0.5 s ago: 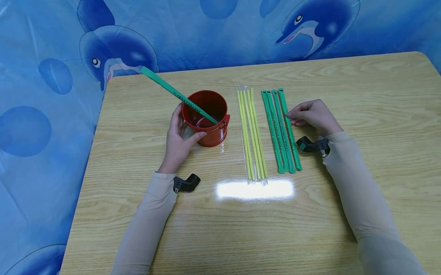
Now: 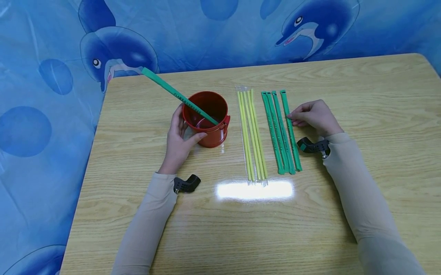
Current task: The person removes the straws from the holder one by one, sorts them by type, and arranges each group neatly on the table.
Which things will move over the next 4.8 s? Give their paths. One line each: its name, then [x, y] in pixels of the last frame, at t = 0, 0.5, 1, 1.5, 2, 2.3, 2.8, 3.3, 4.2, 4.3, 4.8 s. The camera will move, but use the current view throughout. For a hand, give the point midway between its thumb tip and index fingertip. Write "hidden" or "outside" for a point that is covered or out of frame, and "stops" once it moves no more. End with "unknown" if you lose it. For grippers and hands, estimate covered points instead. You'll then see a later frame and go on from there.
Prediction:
green wrapped straw: [182, 98] [182, 98] [182, 98] [182, 98] [182, 98] [182, 98] [182, 98] [185, 101] [184, 93] [185, 91] [197, 86]
right hand: [293, 116] [293, 117] [294, 114] [285, 106] [254, 105] [234, 105] [199, 102] [191, 99] [192, 101] [192, 98] [204, 94]

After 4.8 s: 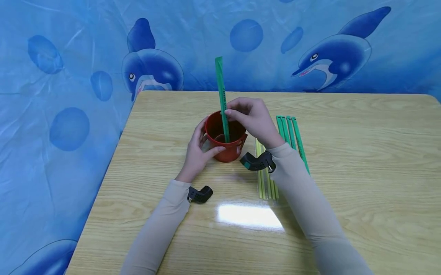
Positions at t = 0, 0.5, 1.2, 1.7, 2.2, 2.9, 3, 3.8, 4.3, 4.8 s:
green wrapped straw: [223, 103] [233, 99] [263, 91] [302, 81] [325, 99] [337, 124] [339, 125] [323, 147] [313, 155] [312, 157]
right hand: [228, 110] [237, 108] [261, 99] [297, 90] [324, 104] [342, 125] [343, 127] [328, 140] [317, 146] [316, 148]

